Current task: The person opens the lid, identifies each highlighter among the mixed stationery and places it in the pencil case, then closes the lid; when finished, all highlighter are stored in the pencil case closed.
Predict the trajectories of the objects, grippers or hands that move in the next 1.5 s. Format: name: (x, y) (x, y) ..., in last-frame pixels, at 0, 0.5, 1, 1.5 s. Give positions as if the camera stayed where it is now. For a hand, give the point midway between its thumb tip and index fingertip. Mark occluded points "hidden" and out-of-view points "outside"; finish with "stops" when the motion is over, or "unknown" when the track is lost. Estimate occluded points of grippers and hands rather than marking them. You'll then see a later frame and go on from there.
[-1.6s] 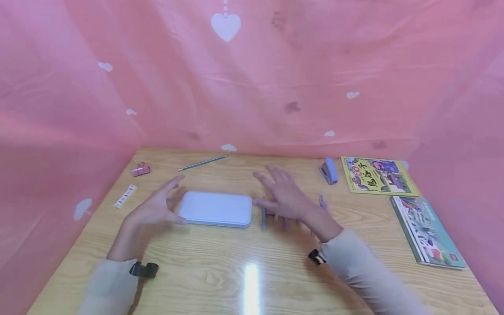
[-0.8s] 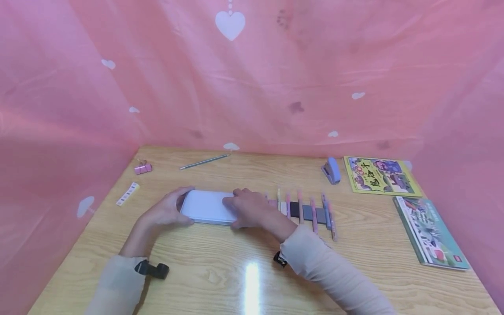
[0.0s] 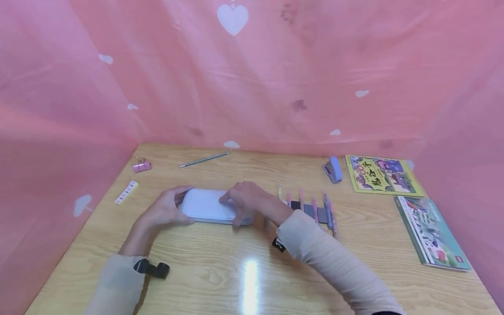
pale blue pencil case: (217, 207) (218, 206) (218, 204) (219, 193)
left hand: (203, 203) (202, 203) (202, 201) (199, 192)
right hand: (234, 214) (234, 209) (238, 191) (249, 163)

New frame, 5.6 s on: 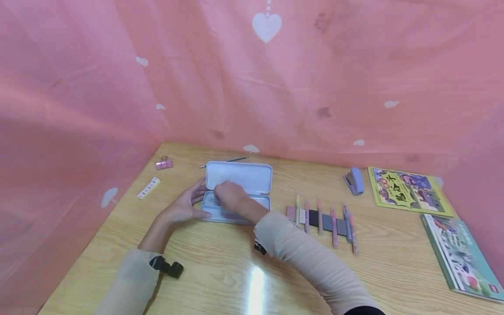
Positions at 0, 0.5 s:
right hand: (228, 202) (248, 190)

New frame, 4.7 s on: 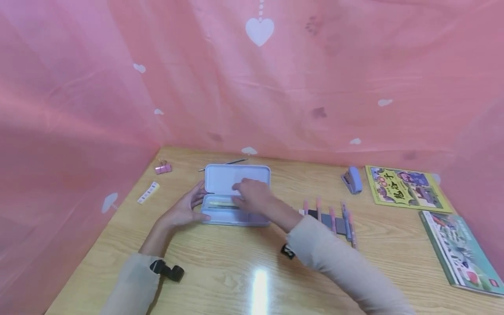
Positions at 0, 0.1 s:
right hand: (241, 195) (255, 190)

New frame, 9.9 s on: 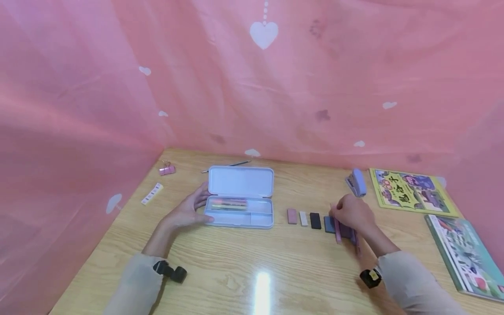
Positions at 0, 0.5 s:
bright pink highlighter: (337, 227) (328, 195)
right hand: (343, 213) (326, 190)

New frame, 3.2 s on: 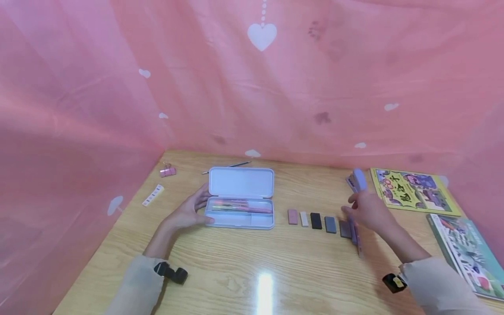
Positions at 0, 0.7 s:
blue-purple highlighter: (353, 229) (352, 216)

